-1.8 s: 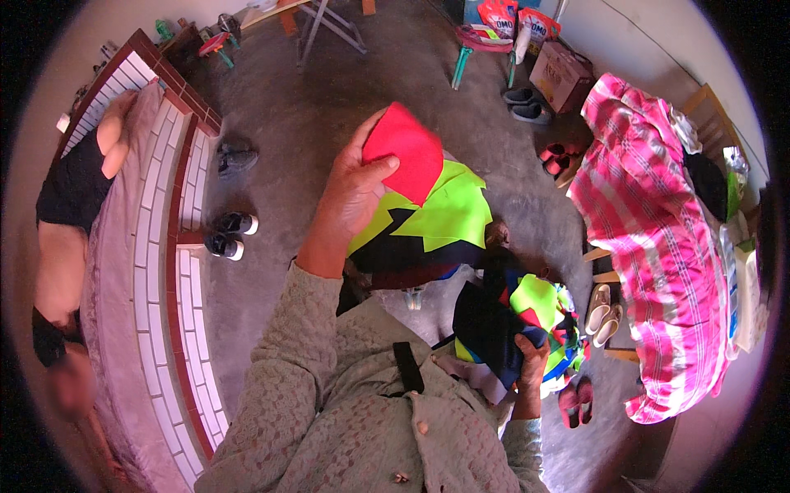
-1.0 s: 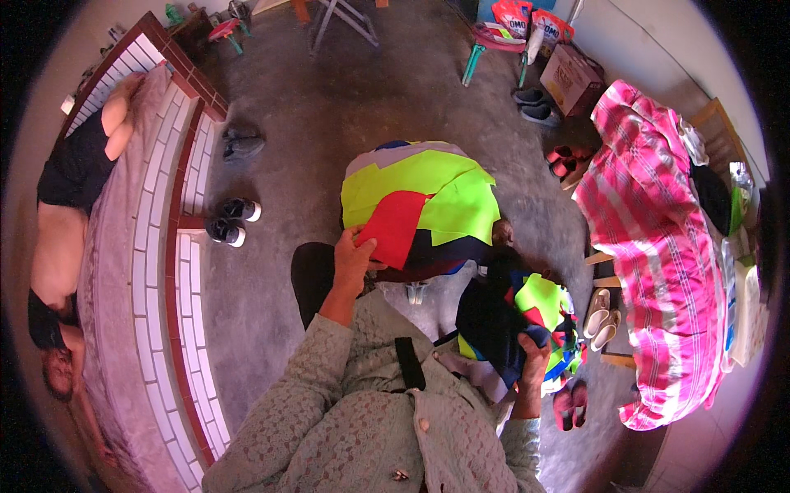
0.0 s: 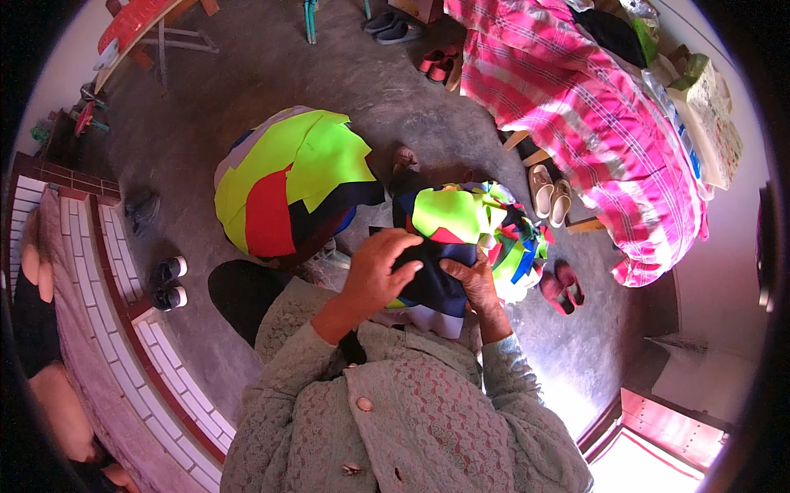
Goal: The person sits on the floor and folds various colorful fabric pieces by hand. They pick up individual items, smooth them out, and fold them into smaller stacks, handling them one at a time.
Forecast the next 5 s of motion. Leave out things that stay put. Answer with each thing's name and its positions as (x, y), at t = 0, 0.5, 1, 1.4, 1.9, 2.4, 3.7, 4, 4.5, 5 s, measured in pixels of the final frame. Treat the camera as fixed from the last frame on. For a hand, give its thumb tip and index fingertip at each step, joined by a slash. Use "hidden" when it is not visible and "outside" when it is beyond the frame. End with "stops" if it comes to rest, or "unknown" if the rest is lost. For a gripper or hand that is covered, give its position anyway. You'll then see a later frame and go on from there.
navy fabric piece: (434, 279) (447, 287) (457, 293) (454, 304) (350, 256) (222, 103) (257, 148) (258, 151) (282, 137) (281, 144)
red fabric piece: (446, 235) (448, 243) (453, 249) (475, 246) (495, 264) hidden hidden hidden hidden hidden
neon green fabric piece: (446, 212) (444, 217) (462, 208) (490, 205) (512, 221) (468, 244) (470, 239) stops
bunch of multicolored fabric scraps: (442, 249) (448, 248) (451, 235) (453, 245) (474, 248) (455, 265) (457, 265) stops
left hand: (416, 264)/(415, 240) (436, 267)/(437, 254) (438, 295)/(437, 288) (431, 318)/(426, 303) (335, 240)/(327, 226) (185, 88)/(183, 88) (304, 151)/(279, 144) (303, 132)/(284, 131) (279, 156)/(268, 143) (238, 183)/(232, 179)
right hand: (442, 264)/(449, 240) (470, 247)/(453, 240) (465, 238)/(463, 222) (494, 228)/(485, 219) (514, 243)/(507, 233) (458, 267)/(465, 252) (459, 259)/(465, 243) stops

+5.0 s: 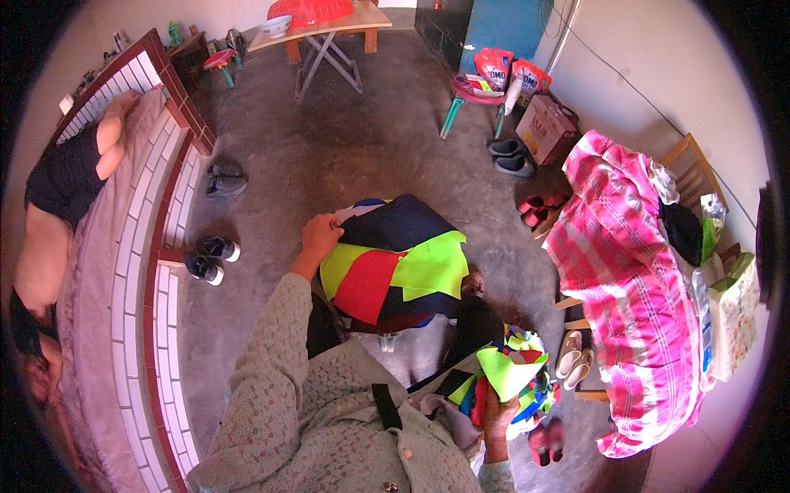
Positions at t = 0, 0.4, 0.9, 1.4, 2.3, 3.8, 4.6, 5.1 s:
navy fabric piece: (395, 224) (388, 221) (382, 219) (373, 219) stops
left hand: (341, 231)/(336, 225) (340, 212)/(338, 206) (326, 214)/(324, 209) (312, 225)/(310, 220) (288, 250)/(289, 238) outside (484, 391)/(480, 382) (492, 398)/(488, 380)

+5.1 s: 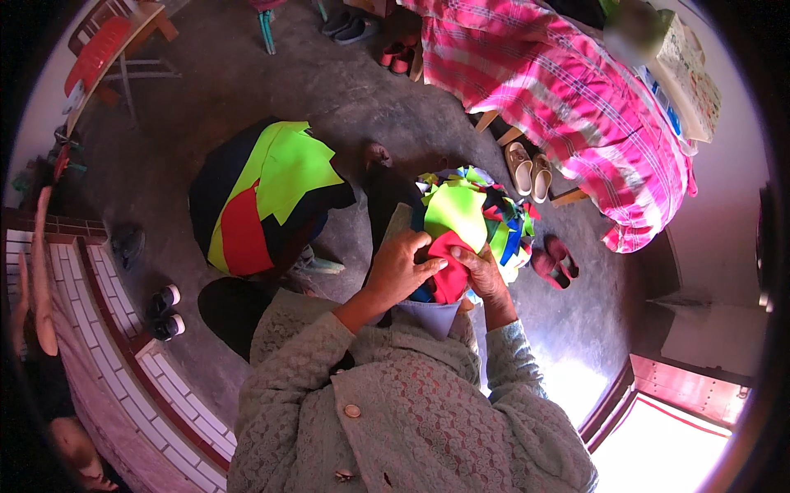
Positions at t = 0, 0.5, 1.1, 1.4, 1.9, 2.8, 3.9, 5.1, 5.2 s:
red fabric piece: (448, 267) (456, 278) (327, 213) (192, 231) (215, 248) (222, 248) stops
neon green fabric piece: (454, 213) (460, 217) (453, 221) (449, 220) (453, 221) (454, 221) (416, 231) (432, 244) (442, 251)
bunch of multicolored fabric scraps: (444, 253) (451, 252) (443, 258) (440, 260) (443, 260) (445, 260) (420, 265) (440, 245) (440, 233)
left hand: (444, 264)/(428, 246) (446, 290)/(442, 270) (312, 215)/(316, 190) (186, 249)/(179, 228) (262, 254)/(248, 253) (270, 254)/(254, 239) (406, 255)/(390, 240) (437, 302)/(435, 286) (444, 315)/(445, 299)
right hand: (456, 249)/(450, 229) (462, 243)/(457, 220) (446, 248)/(449, 228) (446, 247)/(452, 229) (447, 245)/(454, 225) (447, 246)/(456, 224) (423, 265)/(431, 244) (484, 248)/(450, 239) (493, 247)/(450, 236)

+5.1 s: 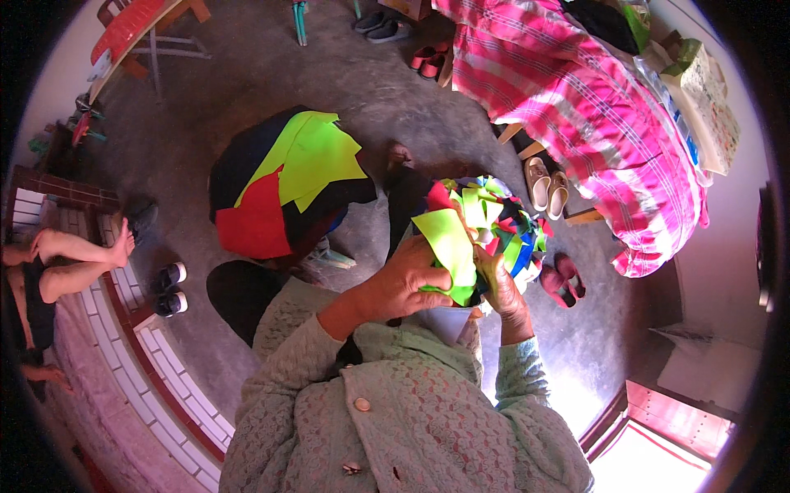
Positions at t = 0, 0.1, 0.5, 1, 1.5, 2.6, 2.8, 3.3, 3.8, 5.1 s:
neon green fabric piece: (448, 246) (457, 254) (474, 313) (485, 310) (234, 158) (301, 150) (304, 152) (304, 156) (307, 157) (310, 167)
left hand: (449, 303)/(448, 288) (454, 317)/(456, 302) (445, 336)/(450, 324) (431, 301)/(434, 294) (204, 155)/(212, 139) (311, 179)/(309, 169) (314, 186)/(312, 177) (317, 185)/(323, 180) (317, 190)/(324, 187) (297, 135)/(299, 127)
right hand: (498, 255)/(464, 244) (507, 255)/(465, 241) (484, 243)/(461, 238) (457, 253)/(452, 241) (448, 255)/(455, 236) (450, 253)/(453, 241) (449, 252)/(453, 241) (450, 252)/(455, 237) (450, 251)/(454, 241) (444, 255)/(451, 241)

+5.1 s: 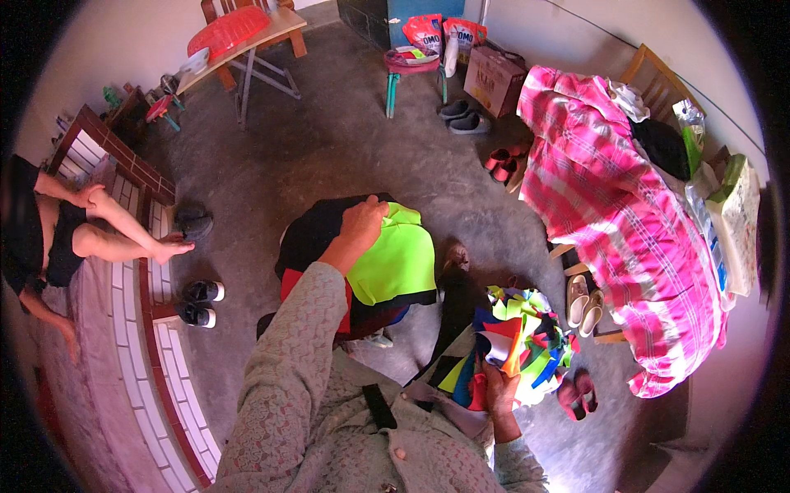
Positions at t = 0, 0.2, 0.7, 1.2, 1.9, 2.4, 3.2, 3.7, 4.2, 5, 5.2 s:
orange fabric piece: (510, 339) (511, 340) (511, 348) (513, 348) (502, 340) (500, 338) (409, 310) (274, 250) (370, 211) (384, 224) (385, 223)
lavender-gray fabric piece: (495, 346) (496, 346) (494, 343) (493, 342) hidden hidden (478, 349) stops
bunch of multicolored fabric scraps: (484, 365) (485, 365) (483, 365) (482, 364) (486, 339) (485, 333) (478, 363) stops
left hand: (381, 219)/(384, 212) (386, 219)/(392, 206) (382, 301)/(381, 284) (380, 306)/(374, 289) (497, 382)/(503, 359) (493, 367)/(495, 358) (376, 292)/(393, 275) (257, 250)/(263, 230) (348, 197)/(359, 186) (384, 214)/(393, 196) (377, 207)/(384, 187)
right hand: (484, 364)/(493, 353) (485, 364)/(493, 355) (485, 362)/(490, 351) (484, 361)/(484, 354) (473, 365)/(484, 349) (504, 360)/(505, 347) (475, 364)/(488, 352) stops

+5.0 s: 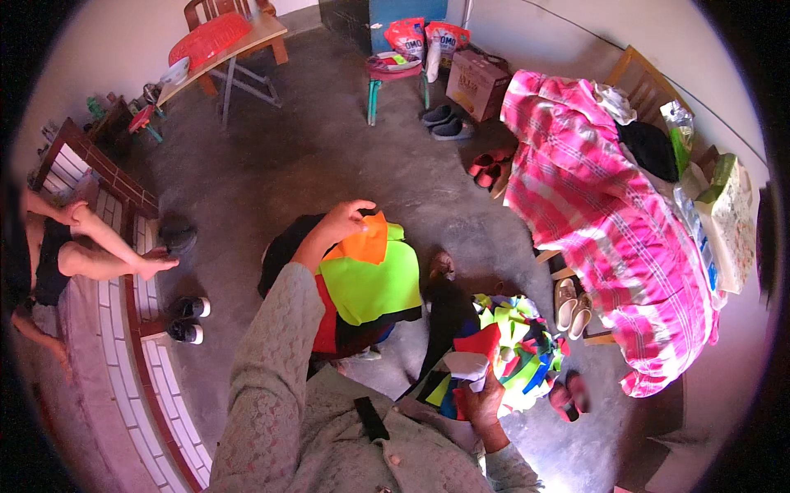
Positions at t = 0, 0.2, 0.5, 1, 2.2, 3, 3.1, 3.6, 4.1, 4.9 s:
lavender-gray fabric piece: (467, 366) (467, 366) (461, 364) (463, 359) (471, 383) (443, 378) (440, 380) (405, 369) (294, 296) (307, 270)
bunch of multicolored fabric scraps: (462, 373) (463, 373) (458, 370) (459, 366) (474, 373) (476, 377) (474, 379) (481, 379) (457, 383) (472, 375)
left hand: (366, 229)/(375, 210) (359, 221)/(365, 201) (377, 249)/(379, 227) (420, 321)/(421, 304) (461, 385)/(465, 375) (431, 381)/(431, 377) (420, 375)/(422, 373) (362, 339)/(372, 337) (239, 287)/(255, 268) (333, 318)/(329, 308)
right hand: (462, 382)/(477, 363) (465, 380)/(476, 363) (463, 378)/(472, 362) (459, 374)/(478, 356) (507, 370)/(480, 359) (483, 362)/(479, 361) (483, 366)/(479, 363) (491, 378)/(503, 367) (442, 433)/(453, 382) (470, 397)/(484, 372)

